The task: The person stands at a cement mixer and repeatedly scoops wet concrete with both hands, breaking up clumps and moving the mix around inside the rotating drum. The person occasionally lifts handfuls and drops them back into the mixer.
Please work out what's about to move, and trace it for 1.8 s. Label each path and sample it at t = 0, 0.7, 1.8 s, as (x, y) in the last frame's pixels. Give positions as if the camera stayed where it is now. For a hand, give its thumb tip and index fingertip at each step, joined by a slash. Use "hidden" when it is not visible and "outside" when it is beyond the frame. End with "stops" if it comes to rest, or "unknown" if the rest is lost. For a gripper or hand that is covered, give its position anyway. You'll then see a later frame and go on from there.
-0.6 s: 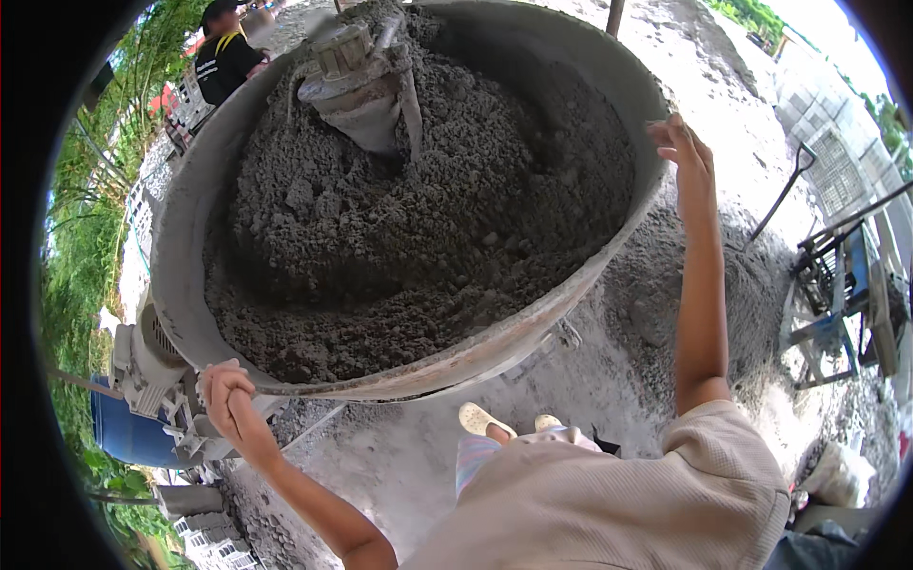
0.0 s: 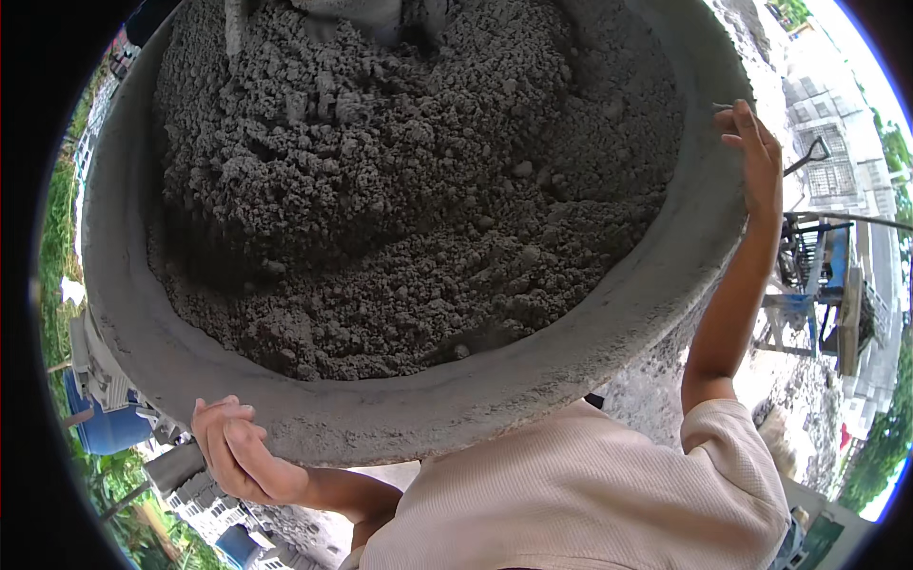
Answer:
left hand: (228, 425)/(251, 431) (239, 389)/(231, 388) (196, 426)/(109, 401)
right hand: (739, 103)/(721, 107) (755, 119)/(743, 111) (759, 99)/(740, 105)

